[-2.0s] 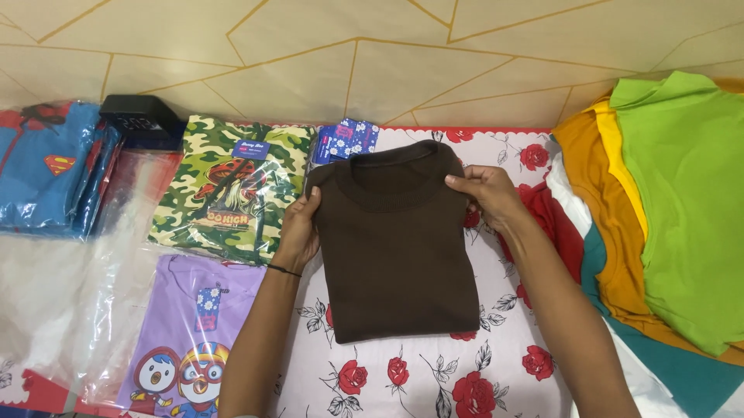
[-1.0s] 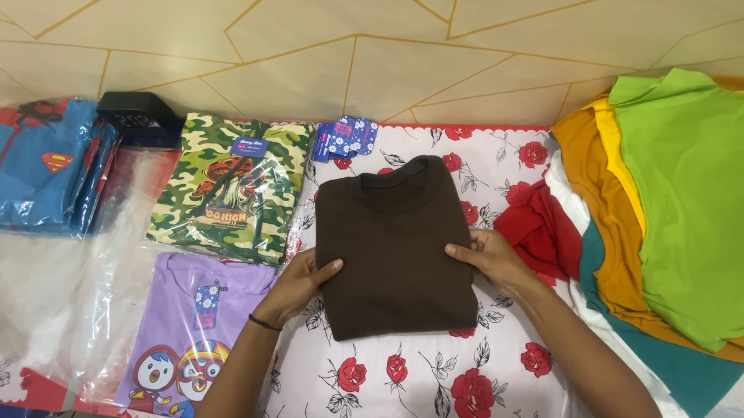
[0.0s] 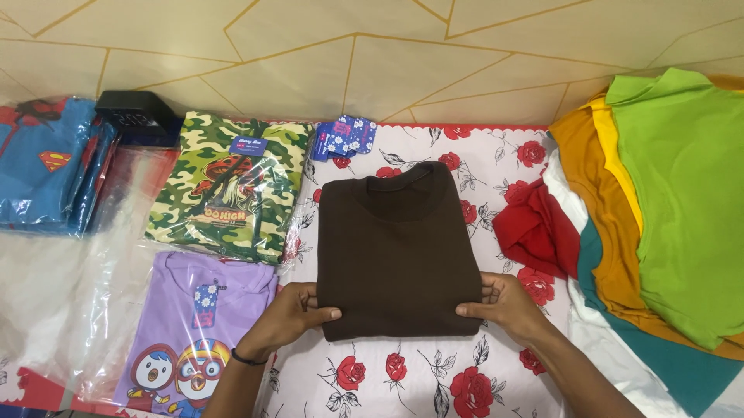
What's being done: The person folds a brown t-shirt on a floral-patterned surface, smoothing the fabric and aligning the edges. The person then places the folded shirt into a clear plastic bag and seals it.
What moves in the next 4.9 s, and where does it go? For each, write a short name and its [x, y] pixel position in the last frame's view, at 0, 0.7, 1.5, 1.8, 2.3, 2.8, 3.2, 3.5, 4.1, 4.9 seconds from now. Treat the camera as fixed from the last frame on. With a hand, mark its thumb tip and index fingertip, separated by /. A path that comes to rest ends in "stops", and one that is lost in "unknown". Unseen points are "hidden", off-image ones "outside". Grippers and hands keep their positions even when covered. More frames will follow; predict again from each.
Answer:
left hand: [341, 313]/[320, 318] [330, 250]/[339, 254] [317, 215]/[322, 219] [316, 219]/[326, 225] [309, 205]/[319, 210] [354, 279]/[348, 273] [345, 277]/[339, 274] [349, 322]/[341, 323] [339, 324]/[311, 325] [346, 193]/[341, 184]
right hand: [457, 312]/[451, 285] [445, 258]/[443, 249] [431, 211]/[435, 206] [430, 199]/[430, 211] [438, 183]/[441, 194] [442, 264]/[440, 267] [448, 265]/[448, 266] [468, 314]/[459, 312] [450, 326]/[461, 320] [436, 187]/[434, 173]

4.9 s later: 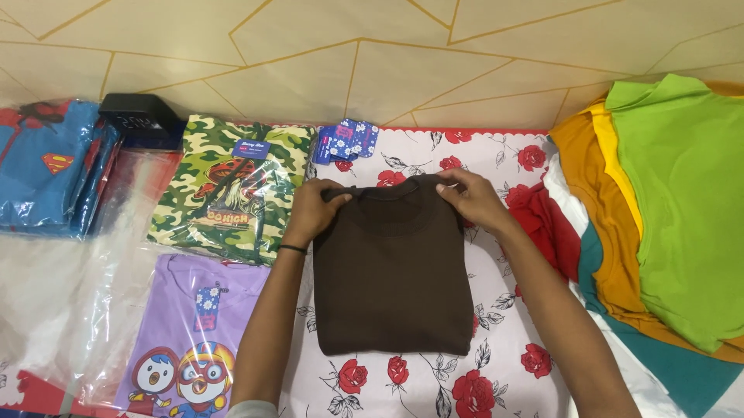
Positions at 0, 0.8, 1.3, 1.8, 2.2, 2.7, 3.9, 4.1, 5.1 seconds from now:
left hand: [348, 196]/[344, 188] [334, 214]/[314, 211] [337, 223]/[333, 221] [334, 222]/[335, 225] [326, 210]/[322, 200] [334, 237]/[337, 239] [341, 309]/[344, 288] [347, 286]/[304, 241] [393, 250]/[359, 208]
right hand: [438, 191]/[436, 177] [455, 215]/[455, 231] [439, 216]/[436, 211] [433, 215]/[439, 215] [447, 212]/[453, 219] [445, 254]/[443, 264] [454, 341]/[463, 319] [467, 300]/[488, 257] [399, 248]/[423, 201]

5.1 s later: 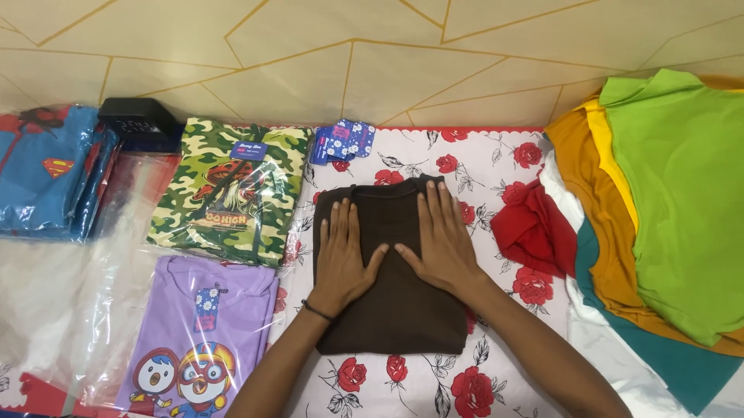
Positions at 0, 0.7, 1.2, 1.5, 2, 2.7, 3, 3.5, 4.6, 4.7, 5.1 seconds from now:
brown t-shirt: [389, 267] [389, 267] [389, 267] [389, 267] [389, 267] [389, 267] [390, 272] [394, 261] [422, 190] stops
left hand: [388, 246]/[355, 206] [384, 240]/[356, 205] [397, 297]/[374, 248] [382, 307]/[355, 255] [393, 330]/[377, 274] [332, 293]/[308, 262] [338, 277]/[315, 257] [344, 258]/[324, 239] [358, 180]/[345, 155] [342, 184]/[345, 168] [349, 257]/[341, 219]
right hand: [395, 245]/[418, 197] [397, 241]/[418, 199] [403, 292]/[421, 242] [418, 291]/[438, 240] [405, 338]/[414, 274] [453, 309]/[465, 259] [439, 287]/[448, 253] [448, 266]/[462, 240] [439, 211]/[448, 177] [439, 214]/[443, 184] [440, 221]/[446, 189]

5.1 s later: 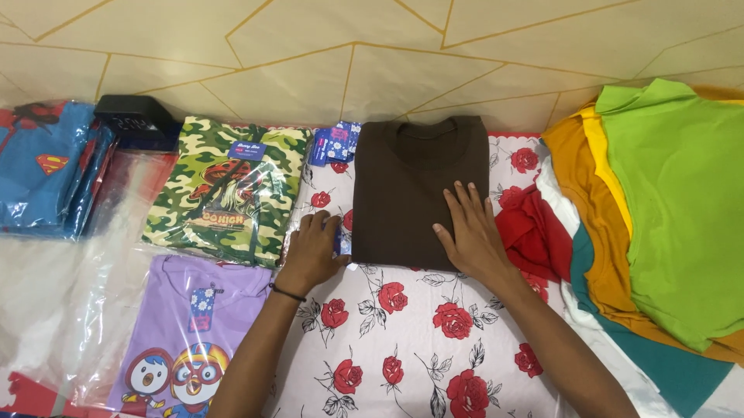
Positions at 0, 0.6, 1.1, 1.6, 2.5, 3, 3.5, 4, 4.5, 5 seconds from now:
blue floral clothing tag: [343, 245] [346, 256] [348, 258] [349, 264] [350, 264] [338, 163] hidden hidden hidden hidden
left hand: [346, 259]/[339, 221] [353, 274]/[325, 239] [346, 276]/[332, 242] [345, 284]/[330, 251] [346, 279]/[337, 248] [336, 168]/[329, 144] [339, 143]/[334, 118] [430, 215]/[429, 208] [559, 358]/[573, 357] [560, 393]/[587, 378]
right hand: [437, 224]/[444, 193] [438, 224]/[445, 193] [438, 224]/[445, 194] [439, 224]/[445, 195] [439, 225]/[445, 196] [440, 224]/[446, 195] [441, 225]/[447, 195] [455, 242]/[462, 215] [623, 354]/[621, 342] [638, 359]/[642, 341]

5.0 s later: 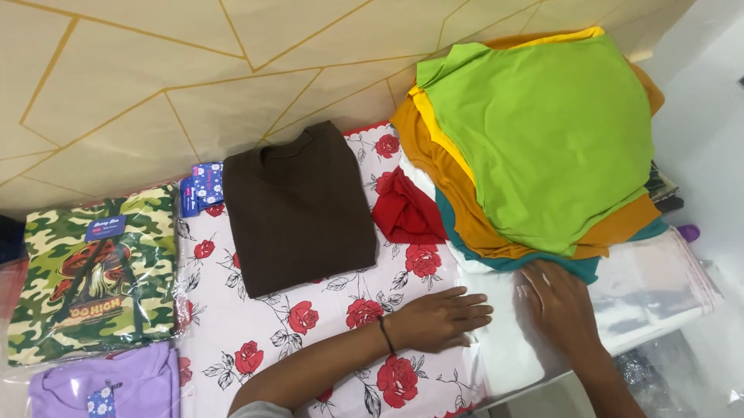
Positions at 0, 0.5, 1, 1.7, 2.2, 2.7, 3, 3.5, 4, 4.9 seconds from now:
clear plastic bag: [587, 311] [538, 322] [532, 324] [529, 323] [523, 320] [482, 326] [412, 330] [321, 335] [294, 313] [265, 254]
left hand: [471, 343]/[489, 320] [431, 302]/[425, 295] [428, 282]/[418, 276] [416, 269]/[410, 279] [411, 266]/[408, 265] [392, 249]/[399, 241] [334, 239]/[337, 228] [185, 221]/[181, 219] [93, 230]/[90, 234] [129, 243]/[111, 235]
right hand: [525, 286]/[523, 270] [503, 297]/[517, 273] [494, 303]/[508, 273] [493, 300]/[507, 273] [483, 297]/[499, 273] [466, 283]/[474, 267] [434, 267]/[433, 233] [400, 274]/[395, 257] [353, 223]/[353, 216] [431, 320]/[439, 294]

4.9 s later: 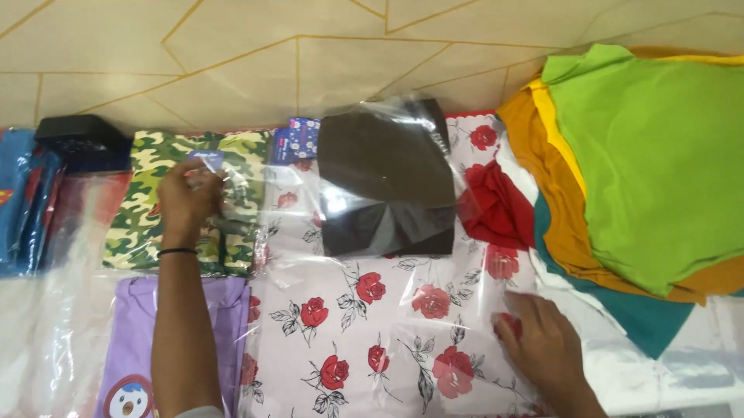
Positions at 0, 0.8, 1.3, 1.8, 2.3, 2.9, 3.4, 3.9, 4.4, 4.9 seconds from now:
pile of colorful shirts: [628, 182] [628, 182] [628, 182] [628, 182] [628, 177] [635, 170] [636, 169] [639, 174] [628, 181] [628, 181]
left hand: [223, 175]/[207, 164] [355, 176]/[341, 140] [469, 345]/[491, 324] [533, 305]/[544, 297] [581, 294]/[622, 248] [636, 192]/[645, 200] [635, 182]/[644, 191] [598, 273]/[625, 269] [548, 270]/[554, 269] [318, 219]/[308, 203]
right hand: [498, 319]/[511, 296] [582, 329]/[582, 296] [569, 330]/[595, 300] [593, 322]/[611, 307] [596, 325]/[616, 305] [611, 320]/[621, 292] [645, 301]/[645, 292] [669, 320]/[680, 325] [671, 304]/[672, 289] [476, 217]/[476, 194]

